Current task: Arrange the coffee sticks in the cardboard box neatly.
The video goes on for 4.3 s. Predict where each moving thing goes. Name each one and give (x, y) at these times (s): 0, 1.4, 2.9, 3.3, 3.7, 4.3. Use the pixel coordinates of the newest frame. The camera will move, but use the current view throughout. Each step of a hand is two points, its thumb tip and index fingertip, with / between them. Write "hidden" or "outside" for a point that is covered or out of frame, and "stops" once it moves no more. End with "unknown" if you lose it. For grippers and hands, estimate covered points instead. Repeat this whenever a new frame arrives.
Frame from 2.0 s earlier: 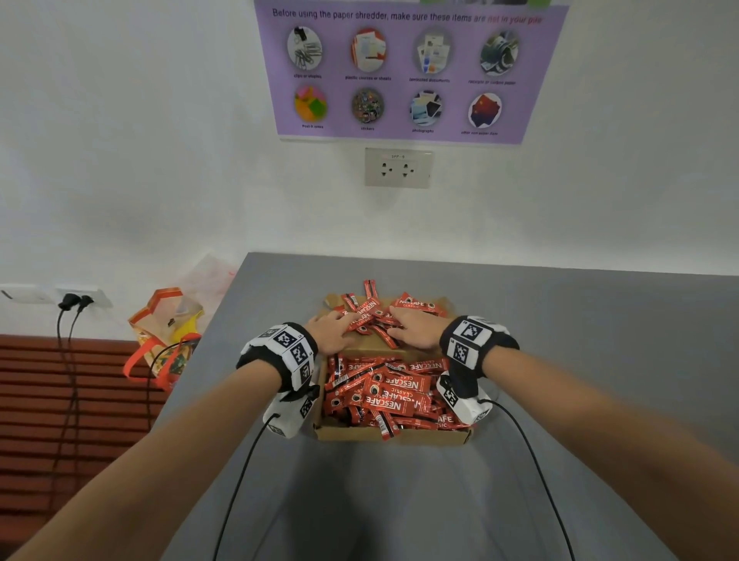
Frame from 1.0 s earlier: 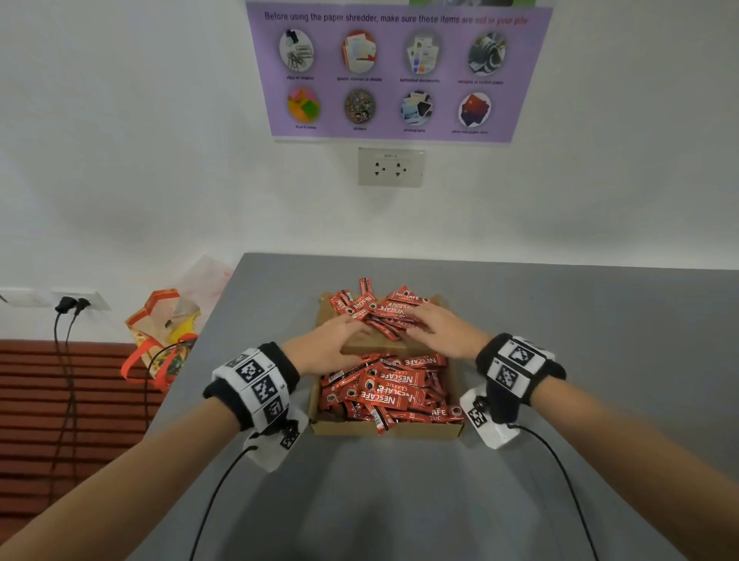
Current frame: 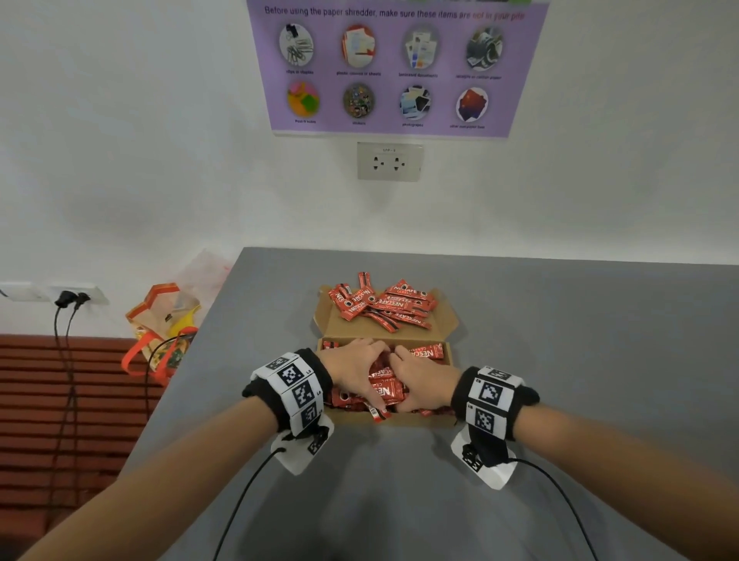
bunch of red coffee sticks: (381, 383) (390, 334) (382, 314) (386, 313) (389, 311) (381, 334)
left hand: (386, 408)/(388, 351) (391, 339)/(395, 318) (392, 327)/(391, 289) (401, 325)/(395, 311) (399, 323)/(405, 304) (391, 349)/(388, 333)
right hand: (390, 409)/(387, 363) (429, 315)/(418, 321) (392, 281)/(390, 241) (403, 267)/(389, 273) (407, 264)/(387, 266) (395, 410)/(402, 351)

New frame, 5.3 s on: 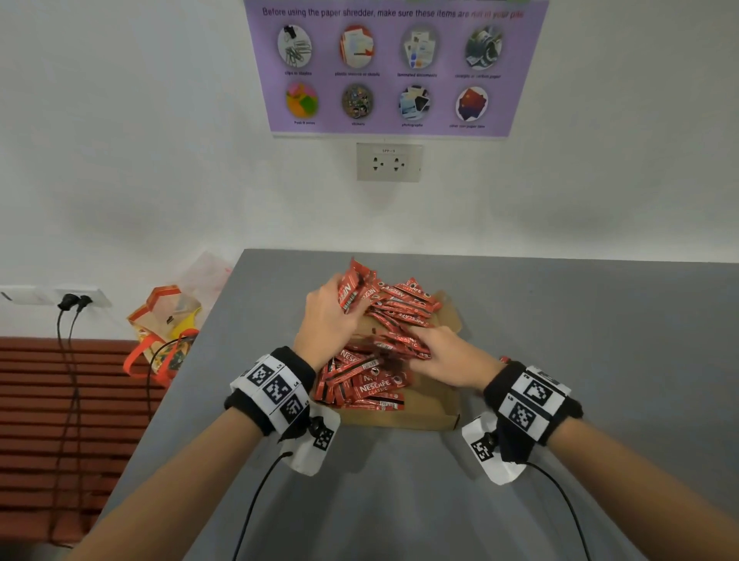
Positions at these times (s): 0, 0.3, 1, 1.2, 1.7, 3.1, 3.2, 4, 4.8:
bunch of red coffee sticks: (353, 295) (360, 297) (386, 302) (386, 302) (370, 295) (355, 313) (356, 313) (343, 308) (355, 314)
small bunch of red coffee sticks: (401, 341) (419, 316) hidden hidden hidden hidden hidden hidden hidden
left hand: (372, 294)/(365, 289) (387, 299)/(378, 293) (404, 311)/(400, 299) (402, 309)/(398, 296) (391, 293)/(382, 291) (371, 311)/(365, 308) (370, 313)/(365, 311) (358, 308)/(351, 305) (370, 312)/(366, 305)
right hand: (404, 360)/(400, 346) (415, 331)/(410, 324) (376, 332)/(387, 295) (383, 338)/(400, 296) (395, 327)/(410, 331) (427, 323)/(415, 338) (423, 323)/(416, 332) (375, 324)/(382, 323) (411, 378)/(418, 359)

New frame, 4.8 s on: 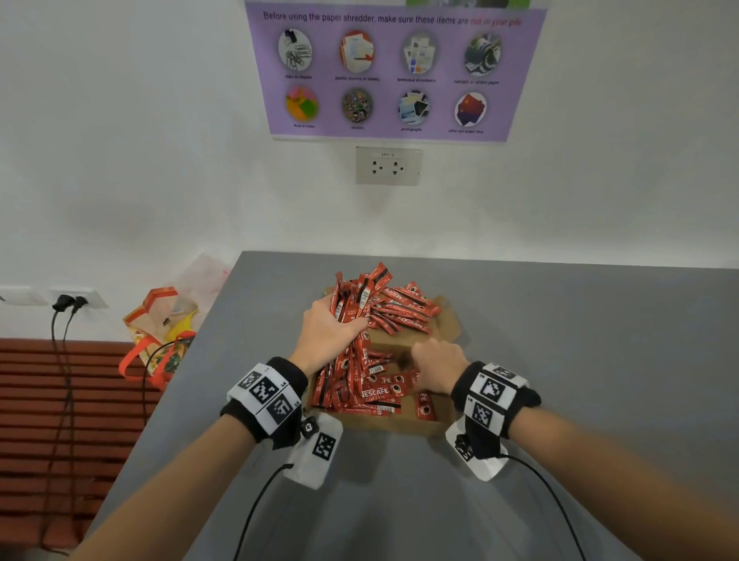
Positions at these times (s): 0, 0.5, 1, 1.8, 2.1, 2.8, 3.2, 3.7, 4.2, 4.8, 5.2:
bunch of red coffee sticks: (353, 317) (350, 315) (352, 315) (347, 313) (350, 311) (360, 324) (352, 323) (393, 365) (394, 390) stops
red Nescafe coffee stick: hidden hidden hidden hidden hidden (377, 302) (408, 338) (416, 354) (405, 364) stops
left hand: (369, 315)/(364, 309) (364, 315)/(360, 309) (367, 316)/(362, 310) (363, 310)/(356, 303) (368, 303)/(361, 294) (380, 317)/(374, 302) (368, 326)/(362, 317) (380, 371)/(389, 369) (373, 386)/(387, 380) (375, 392)/(402, 359) (376, 390)/(402, 359)
right hand: (409, 381)/(416, 363) (404, 389)/(410, 363) (388, 302)/(390, 303) (373, 305)/(372, 307) (360, 332)/(362, 316) (379, 321)/(380, 308) (412, 342)/(412, 334) (419, 365)/(423, 364) (424, 366)/(428, 363) (420, 359)/(431, 359) (420, 360)/(436, 359)

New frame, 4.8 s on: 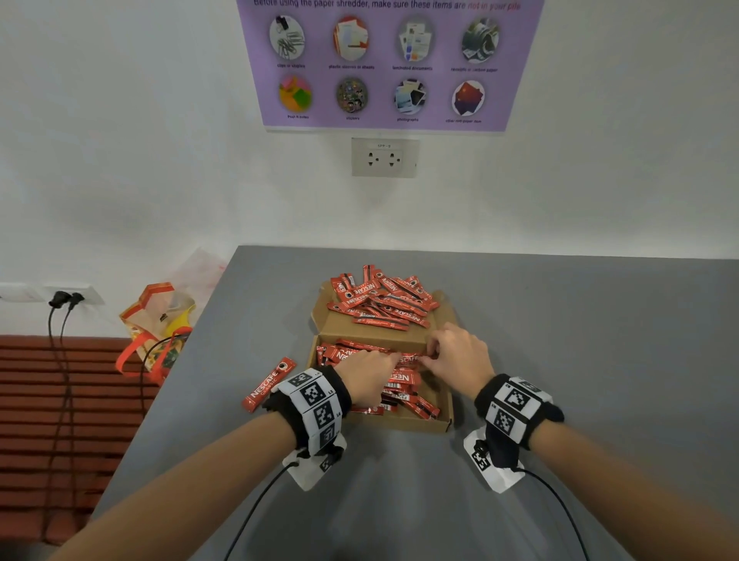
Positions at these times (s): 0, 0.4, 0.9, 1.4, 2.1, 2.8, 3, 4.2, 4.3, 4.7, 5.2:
bunch of red coffee sticks: (393, 385) (392, 383) (386, 344) (367, 303) (360, 314) (380, 362) (385, 376) (390, 393) (389, 393) (379, 334) (365, 320)
red Nescafe coffee stick: hidden hidden hidden (389, 337) (433, 320) (417, 347) (420, 340) (394, 365) (394, 365) (397, 365) hidden
left hand: (372, 387)/(399, 353) (374, 385)/(399, 354) (378, 359)/(399, 316) (385, 298)/(376, 284) (382, 309)/(373, 285) (372, 374)/(374, 366) (368, 389)/(377, 381) (370, 401)/(389, 380) (372, 401)/(392, 376) (382, 354)/(389, 328) (385, 332)/(381, 315)
right hand: (417, 353)/(429, 353) (418, 354)/(433, 354) (427, 334)/(436, 338) (382, 334)/(386, 342) (416, 326)/(436, 290) (431, 347)/(432, 345) (425, 343)/(432, 342) (416, 362)/(423, 359) (413, 362)/(422, 361) (421, 401)/(416, 393) (415, 354)/(416, 355)

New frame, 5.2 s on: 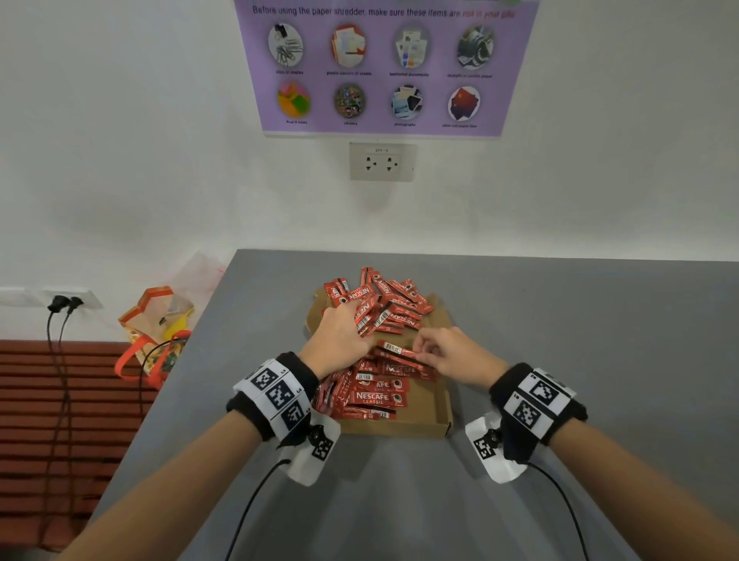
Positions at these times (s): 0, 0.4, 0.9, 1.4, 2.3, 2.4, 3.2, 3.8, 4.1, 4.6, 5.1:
bunch of red coffee sticks: (364, 323) (378, 325) (362, 317) (374, 328) (389, 397) (388, 398) (387, 398) (370, 341) (366, 337) (371, 342) (370, 343)
red Nescafe coffee stick: (404, 354) (404, 336) (404, 345) (403, 345) (395, 367) (394, 367) hidden hidden hidden hidden hidden
left hand: (383, 334)/(379, 317) (395, 337)/(388, 307) (381, 321)/(378, 302) (393, 339)/(384, 308) (371, 405)/(388, 393) (372, 406)/(389, 394) (371, 409)/(388, 393) (378, 353)/(386, 325) (374, 347)/(379, 318) (376, 356)/(383, 323) (376, 357)/(383, 321)
right hand: (413, 356)/(414, 357) (409, 326)/(408, 337) (411, 341)/(410, 344) (410, 347)/(405, 347) (411, 370)/(412, 369) (412, 370)/(412, 368) (412, 406)/(413, 401) (372, 473)/(357, 459) (376, 490)/(369, 479) (380, 503)/(378, 481) (378, 493)/(375, 478)

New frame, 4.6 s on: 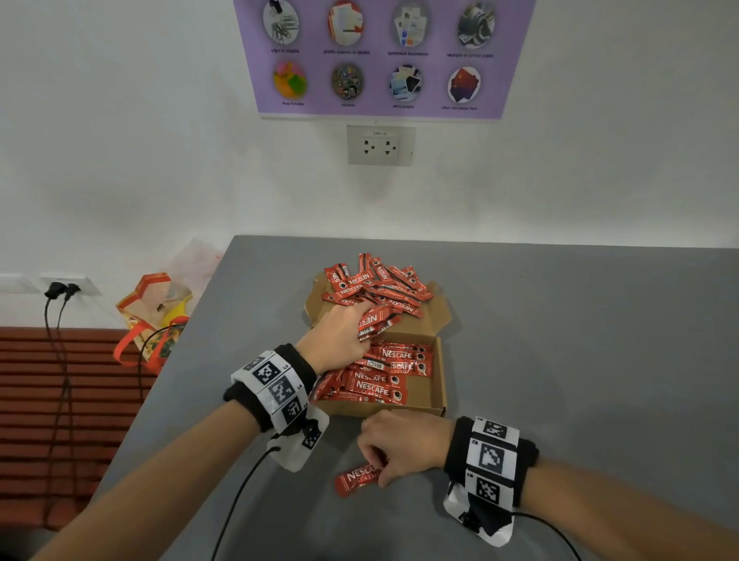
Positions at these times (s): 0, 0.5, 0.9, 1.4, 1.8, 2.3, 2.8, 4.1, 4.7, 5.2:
bunch of red coffee sticks: (368, 326) (368, 328) (360, 336) (374, 372) (377, 382) (380, 380) (379, 379) (376, 370) (374, 358) (370, 297)
red Nescafe coffee stick: (367, 474) (367, 470) (400, 348) (385, 352) (380, 355) hidden hidden hidden hidden hidden
left hand: (374, 340)/(381, 308) (373, 341)/(380, 306) (363, 346)/(372, 330) (366, 382)/(381, 363) (364, 401)/(375, 389) (367, 394)/(387, 367) (367, 397)/(388, 366) (368, 398)/(386, 356) (373, 378)/(388, 345) (387, 302)/(384, 265)
right hand: (377, 482)/(375, 461) (374, 473)/(372, 458) (415, 357)/(412, 352) (401, 358)/(401, 355) (402, 360)/(403, 356) (411, 358)/(404, 369) (410, 359)/(405, 362) (433, 348)/(424, 360) (430, 344)/(423, 356) (378, 363)/(382, 358)

